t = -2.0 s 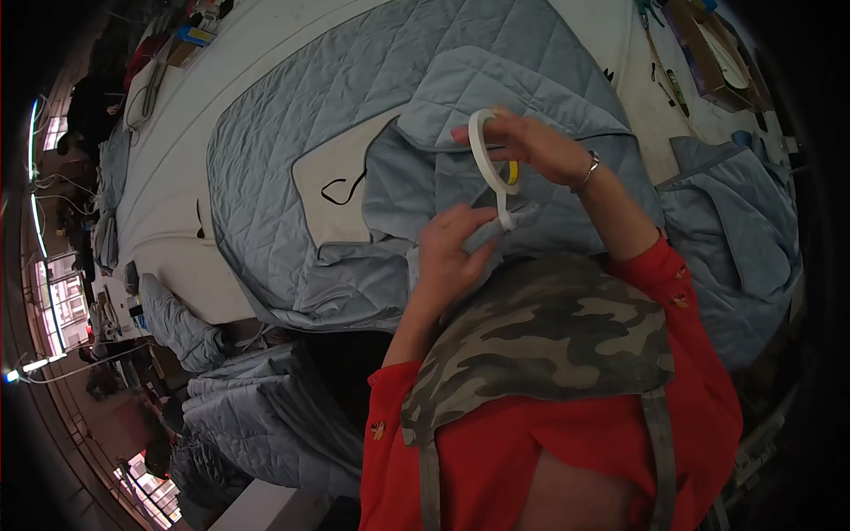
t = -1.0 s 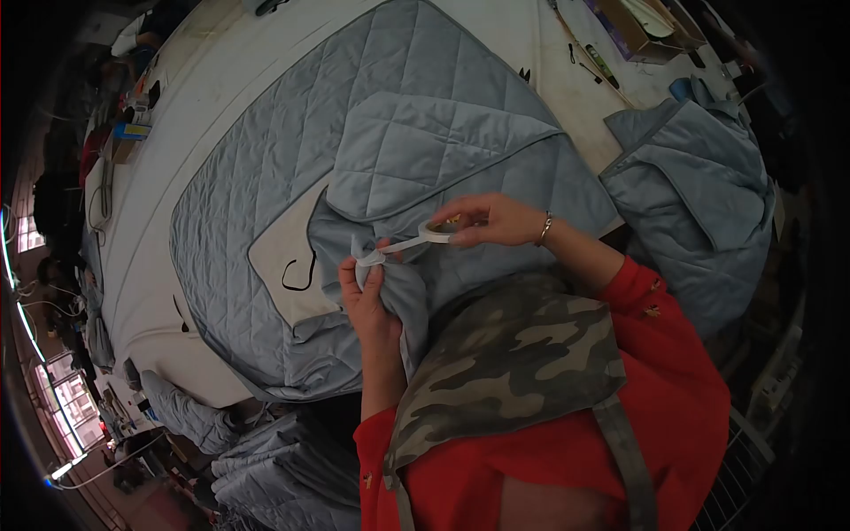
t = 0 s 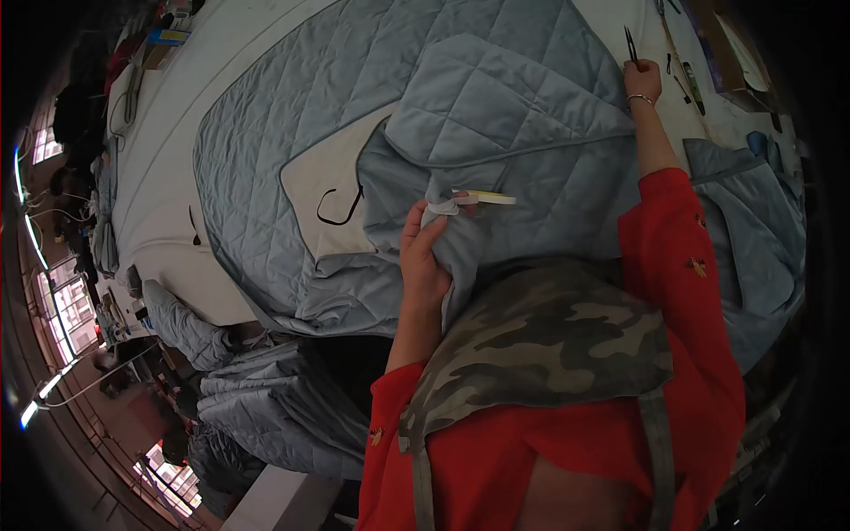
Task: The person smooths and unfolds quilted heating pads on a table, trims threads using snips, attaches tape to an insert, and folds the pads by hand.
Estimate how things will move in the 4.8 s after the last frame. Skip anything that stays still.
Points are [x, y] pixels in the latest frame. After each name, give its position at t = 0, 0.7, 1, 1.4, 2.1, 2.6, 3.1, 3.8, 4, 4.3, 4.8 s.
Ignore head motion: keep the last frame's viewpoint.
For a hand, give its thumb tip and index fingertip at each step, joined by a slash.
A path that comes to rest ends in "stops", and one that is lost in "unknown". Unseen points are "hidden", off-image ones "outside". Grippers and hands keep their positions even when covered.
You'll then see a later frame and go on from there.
blue-gray quilted heating pad: [405, 166] [402, 189] [400, 193] [404, 195] [406, 195] [401, 129] [391, 114] [386, 127] [380, 139] [372, 173] [376, 180]
roll of white tape: [486, 198] [481, 215] [480, 216] [489, 226] [491, 227] [524, 173] [666, 52] [651, 51] stops
black thread snips: [632, 49] [512, 167] [477, 202] [472, 218] [501, 189] [557, 169] [663, 54] [695, 132] [684, 120] stops
left hand: [442, 220]/[440, 196] [431, 242]/[426, 212] [430, 249]/[426, 215] [426, 260]/[435, 219] [427, 261]/[441, 229] [424, 240]/[435, 213] [468, 250]/[482, 220] [490, 267]/[485, 261] [483, 261]/[474, 264] [381, 257]/[382, 276] [327, 268]/[351, 265]
right hand: [621, 58]/[629, 60] [526, 186]/[508, 175] [494, 215]/[478, 200] [490, 223]/[477, 208] [499, 221]/[498, 200] [540, 191]/[540, 188] [657, 53]/[664, 55] [687, 135]/[700, 134] [670, 130]/[686, 122] [649, 142]/[655, 133] [637, 146]/[648, 135]

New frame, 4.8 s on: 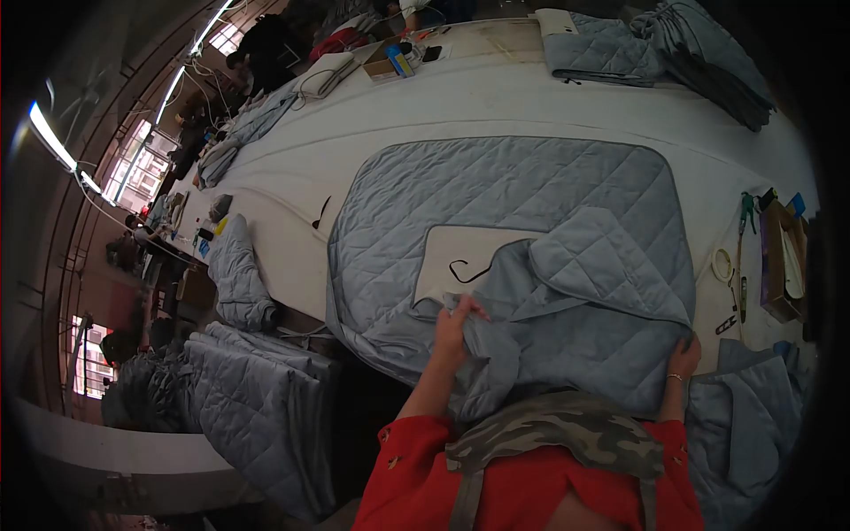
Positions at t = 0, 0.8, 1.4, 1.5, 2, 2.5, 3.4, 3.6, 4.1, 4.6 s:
blue-gray quilted heating pad: [511, 272] [505, 278] [494, 257] [486, 224] [517, 224] [531, 214] [506, 261] [491, 259] [400, 273] [439, 250]
left hand: [463, 297]/[477, 307] [480, 370]/[470, 355] [361, 153]/[358, 152] [328, 106]/[323, 102] [475, 164]/[463, 139] [505, 158]/[516, 135] [540, 256]/[531, 258] [509, 223]/[524, 226] [273, 67]/[336, 22] [86, 121]/[117, 66]
right hand: [684, 335]/[695, 329] [686, 332]/[697, 328] [701, 256]/[696, 254] [710, 226]/[704, 224] [673, 242]/[681, 246] [674, 246]/[682, 248] [666, 240]/[677, 237] [674, 290]/[680, 287] [557, 311]/[536, 304] [608, 263]/[591, 261]

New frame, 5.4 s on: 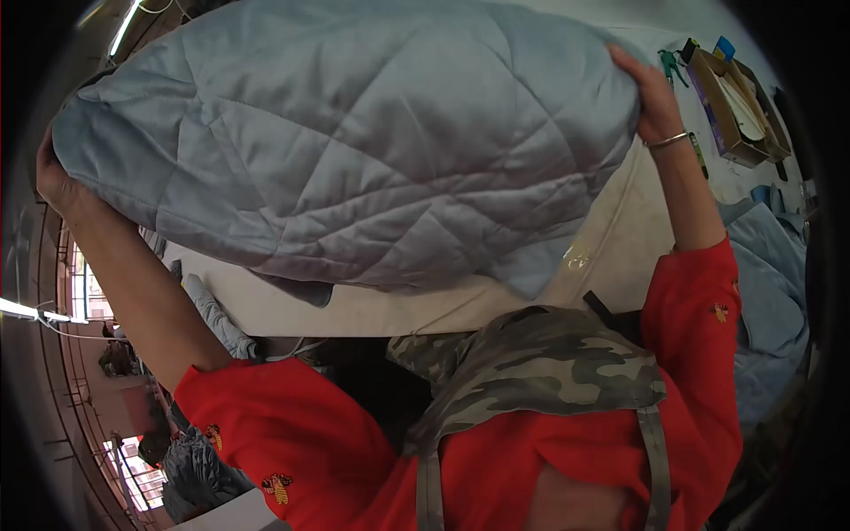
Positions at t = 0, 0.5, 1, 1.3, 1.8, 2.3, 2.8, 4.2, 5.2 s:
blue-gray quilted heating pad: [365, 146] [351, 133] [324, 273] [403, 349] [528, 408] [694, 83] hidden hidden hidden
left hand: [47, 138]/[61, 116] [110, 182]/[112, 177] [304, 153]/[285, 109] [371, 213]/[356, 153] [579, 317]/[633, 156] [438, 121]/[441, 126] [487, 137]/[491, 143] [344, 209]/[349, 208] [216, 275]/[227, 275]
right hand: [609, 56]/[594, 53] [685, 62]/[673, 45] unknown

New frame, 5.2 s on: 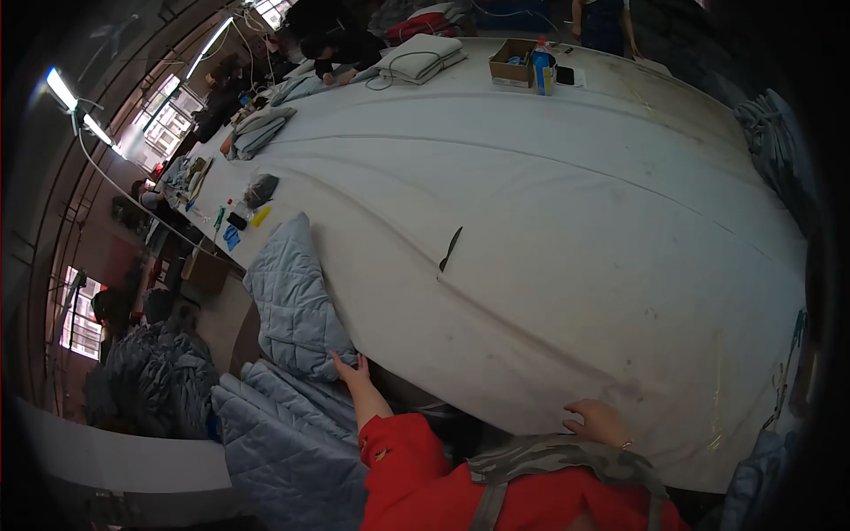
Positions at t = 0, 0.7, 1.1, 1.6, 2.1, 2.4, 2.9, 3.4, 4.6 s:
blue-gray quilted heating pad: [297, 299] [507, 267] [649, 347] [654, 369] [637, 361] [648, 376] [666, 396] [666, 385] [687, 328]
left hand: [330, 351]/[342, 353] [623, 321]/[610, 301] [640, 450]/[639, 444] [665, 478]/[673, 458] [631, 420]/[637, 401] [605, 406]/[612, 388] [561, 428]/[565, 407] [562, 403]/[550, 391] [610, 368]/[608, 343]
right hand: [567, 421]/[570, 407] [603, 428]/[606, 416] [666, 439]/[668, 433] [680, 433]/[690, 413] [685, 426]/[701, 413] [725, 416]/[722, 411] [727, 456]/[730, 455] [678, 424]/[709, 398] [734, 381]/[743, 374]

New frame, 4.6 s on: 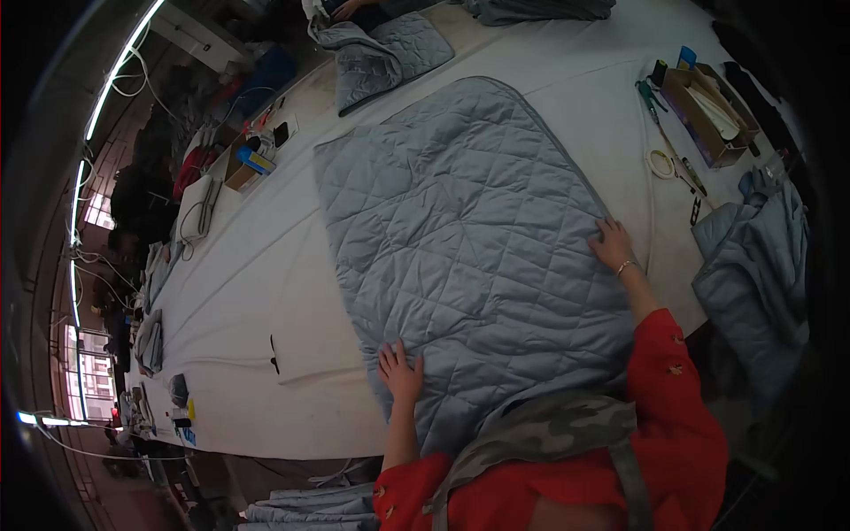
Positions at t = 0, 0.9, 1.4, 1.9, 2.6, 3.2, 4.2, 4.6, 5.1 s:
blue-gray quilted heating pad: [471, 259] [485, 317] [429, 297] [386, 356] [366, 372] [390, 354] [508, 295] [513, 257] [463, 306]
left hand: [419, 357]/[399, 342] [444, 370]/[445, 345] [217, 404]/[220, 395] [294, 401]/[288, 398] [359, 411]/[342, 393] [301, 411]/[297, 415] [484, 450]/[499, 434] [422, 273]/[422, 250] [350, 368]/[347, 372]
right hand: [591, 239]/[598, 220] [474, 384]/[474, 349] [499, 400]/[502, 380] [526, 392]/[536, 374] [533, 404]/[546, 386] [522, 409]/[526, 410] [578, 251]/[580, 239] [581, 331]/[607, 300] [622, 299]/[626, 295]

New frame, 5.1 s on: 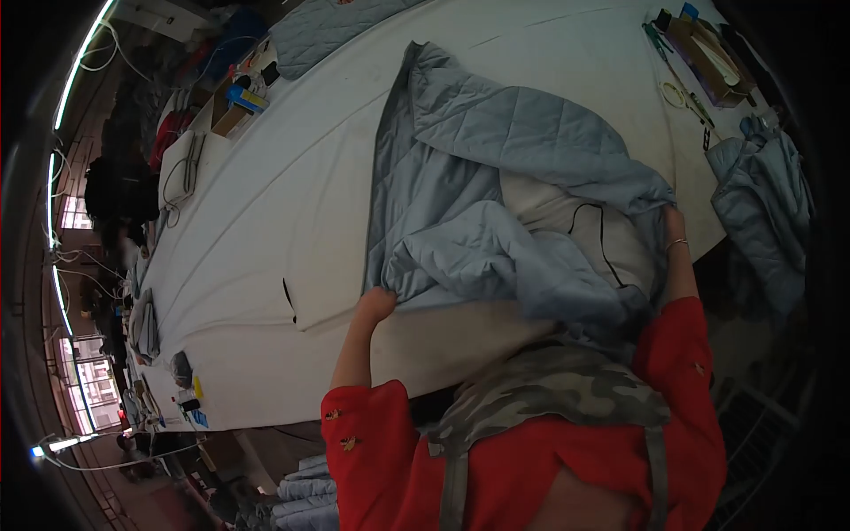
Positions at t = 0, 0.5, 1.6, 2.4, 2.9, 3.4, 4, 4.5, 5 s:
blue-gray quilted heating pad: [518, 206] [493, 273] [465, 174] [472, 228] [469, 240] [472, 252] [466, 241] stops
left hand: [390, 292]/[384, 300] [321, 355]/[319, 356] [367, 219]/[345, 208] [372, 388]/[366, 366] [460, 396]/[466, 372] [457, 391]/[460, 386] [477, 333]/[475, 310] [479, 268]/[476, 258] [478, 256]/[479, 251]
right hand: [658, 203]/[658, 202] [648, 205]/[648, 210] [578, 115]/[587, 100] [651, 262]/[684, 260] [643, 273]/[640, 286] [632, 299]/[639, 305] [565, 272]/[576, 248] [547, 267]/[553, 244] [548, 267]/[553, 244]

